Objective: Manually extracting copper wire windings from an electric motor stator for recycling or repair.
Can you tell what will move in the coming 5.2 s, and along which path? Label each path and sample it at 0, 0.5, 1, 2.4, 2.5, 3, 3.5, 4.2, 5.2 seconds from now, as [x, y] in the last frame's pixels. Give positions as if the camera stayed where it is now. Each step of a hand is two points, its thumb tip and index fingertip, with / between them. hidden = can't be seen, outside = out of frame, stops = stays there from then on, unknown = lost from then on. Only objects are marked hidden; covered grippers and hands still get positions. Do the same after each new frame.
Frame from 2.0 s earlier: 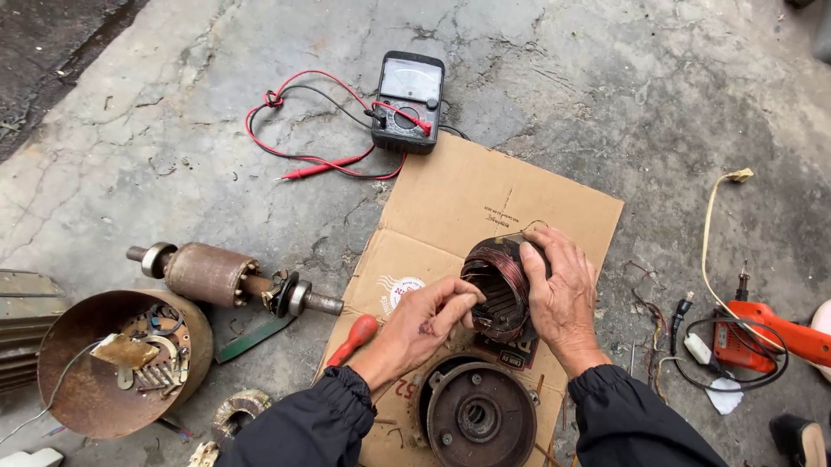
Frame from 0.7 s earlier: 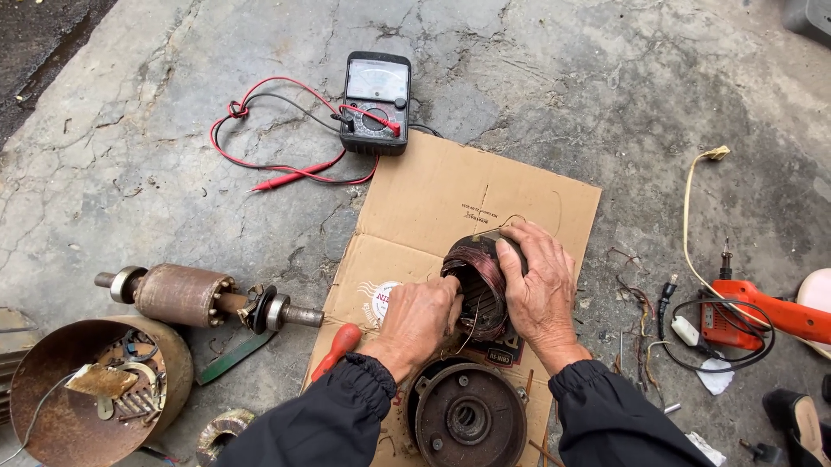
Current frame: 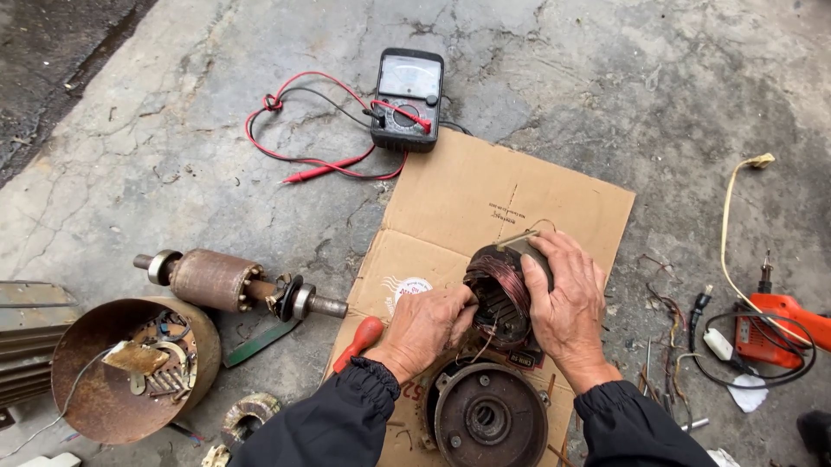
motor stator with copper windings: [508, 296] [510, 280] [519, 271] [520, 256] stops
left hand: [467, 311]/[463, 314] [477, 283]/[460, 265] [478, 265]/[466, 262] [485, 258]/[487, 256] [488, 260]/[489, 262] [492, 265]/[493, 263] [482, 252]/[493, 250] [470, 274]/[470, 256] [485, 273]/[476, 258]
right hand: [525, 260]/[529, 244] [530, 228]/[530, 225] [531, 213]/[529, 220] [533, 201]/[533, 208] [533, 201]/[532, 210] [537, 205]/[536, 210] [535, 207]/[538, 210] stops

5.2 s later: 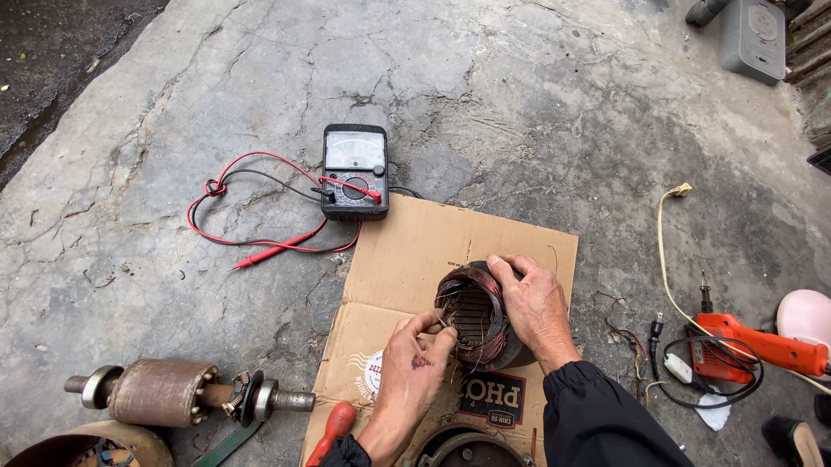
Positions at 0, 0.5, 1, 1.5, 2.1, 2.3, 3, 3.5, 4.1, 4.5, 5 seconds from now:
left hand: [450, 337]/[439, 318] [457, 332]/[444, 309] [451, 318]/[461, 317] [455, 314]/[463, 324] [470, 333]/[472, 345] [471, 328]/[464, 329] [468, 329]/[470, 347] [463, 332]/[467, 311] [465, 329]/[458, 326] [466, 321]/[464, 326] [471, 328]/[474, 339]

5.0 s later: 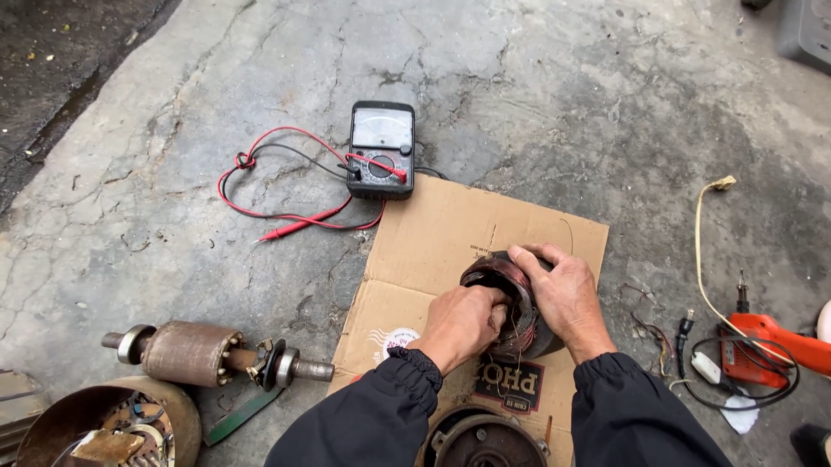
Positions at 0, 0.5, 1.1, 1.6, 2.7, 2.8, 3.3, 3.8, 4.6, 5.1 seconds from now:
motor stator with copper windings: [510, 306] [507, 306] [503, 305] [502, 307] [515, 310] [520, 309] [516, 322] outside outside outside
left hand: [494, 310]/[496, 321] [492, 306]/[488, 314] [491, 322]/[496, 314] [488, 331]/[496, 320] [457, 310]/[464, 272] [458, 310]/[467, 270] [449, 317]/[455, 282] outside outside outside
right hand: [507, 252]/[513, 254] [509, 251]/[513, 252] [514, 259]/[517, 252] [514, 261]/[518, 255] [574, 298]/[555, 306] [585, 281]/[555, 295] [575, 288]/[566, 297] outside outside/[538, 455] outside

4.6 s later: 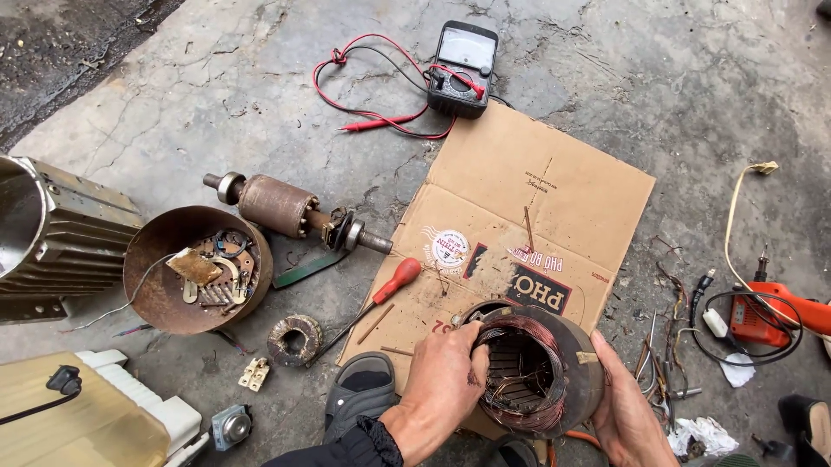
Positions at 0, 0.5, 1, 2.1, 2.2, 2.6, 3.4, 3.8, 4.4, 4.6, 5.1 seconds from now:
motor stator with copper windings: [535, 370] [531, 357] [522, 358] [521, 365] [525, 369] [526, 366] [537, 365] [534, 371] [538, 370] [538, 373] [537, 378]
left hand: [473, 354]/[483, 345] [474, 347]/[482, 343] [471, 352]/[484, 332] [494, 378]/[491, 374] [493, 377]/[491, 377] [480, 380]/[480, 380] [518, 358]/[515, 360] [486, 388]/[483, 389] [510, 380]/[502, 383] [510, 380]/[504, 386] [501, 388]/[499, 383]
right hand: [598, 338]/[571, 332] [509, 402]/[495, 383] [514, 390]/[507, 369] [540, 358]/[552, 315] [539, 363]/[553, 317] [537, 367]/[555, 319] [545, 363]/[559, 319] [544, 364]/[559, 322] [547, 365]/[559, 323] stops

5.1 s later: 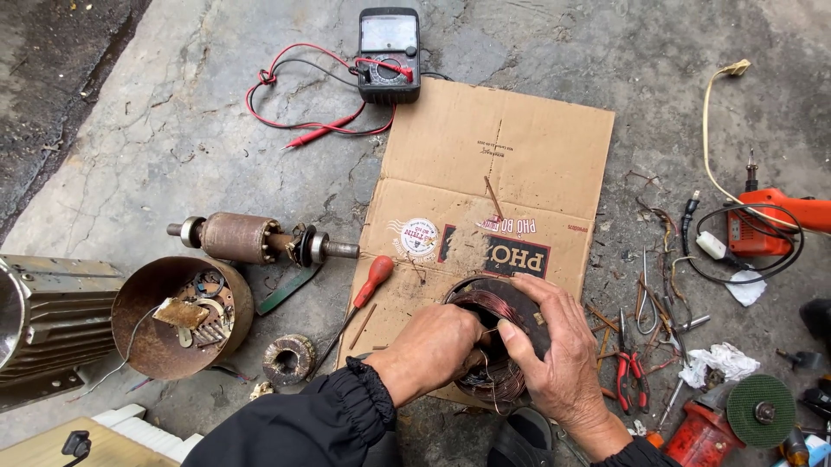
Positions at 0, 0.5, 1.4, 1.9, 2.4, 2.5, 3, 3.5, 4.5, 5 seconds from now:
motor stator with copper windings: [496, 341] [493, 342] [493, 340] [494, 338] [495, 337] [497, 340] [503, 354] [505, 360] [493, 338] [493, 334]
left hand: [473, 357]/[472, 351] [479, 350]/[486, 345] [485, 327]/[494, 323] [430, 336]/[440, 321] [434, 366]/[436, 358] [442, 371]/[448, 356] [455, 365]/[444, 352] [471, 362]/[456, 357] [477, 349]/[470, 348] [462, 349]/[464, 343]

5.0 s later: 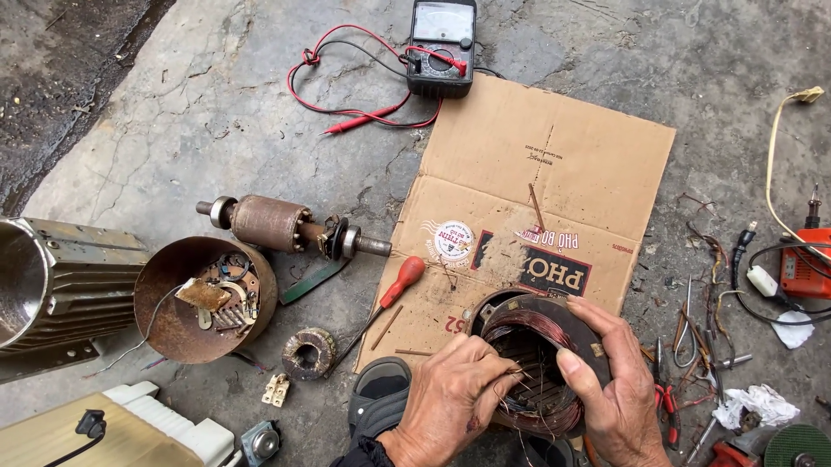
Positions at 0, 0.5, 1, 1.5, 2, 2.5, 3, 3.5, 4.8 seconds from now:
motor stator with copper windings: [541, 365] [551, 360] [547, 366] [555, 369] [558, 376] [559, 373] [568, 386] [554, 374] [550, 384]
left hand: [511, 379]/[514, 374] [528, 369]/[526, 356] [527, 368]/[529, 357] [541, 364]/[539, 356] [551, 363]/[542, 362] [558, 367]/[550, 367] [560, 368]/[551, 373] [559, 369]/[550, 371] [568, 369]/[561, 372]
right hand: [566, 359]/[570, 311] [585, 357]/[580, 305] [571, 381]/[577, 311] [608, 416]/[595, 325] [614, 381]/[615, 338] [579, 401]/[620, 327] [561, 407]/[674, 335] [572, 387]/[615, 351] [582, 367]/[610, 330]

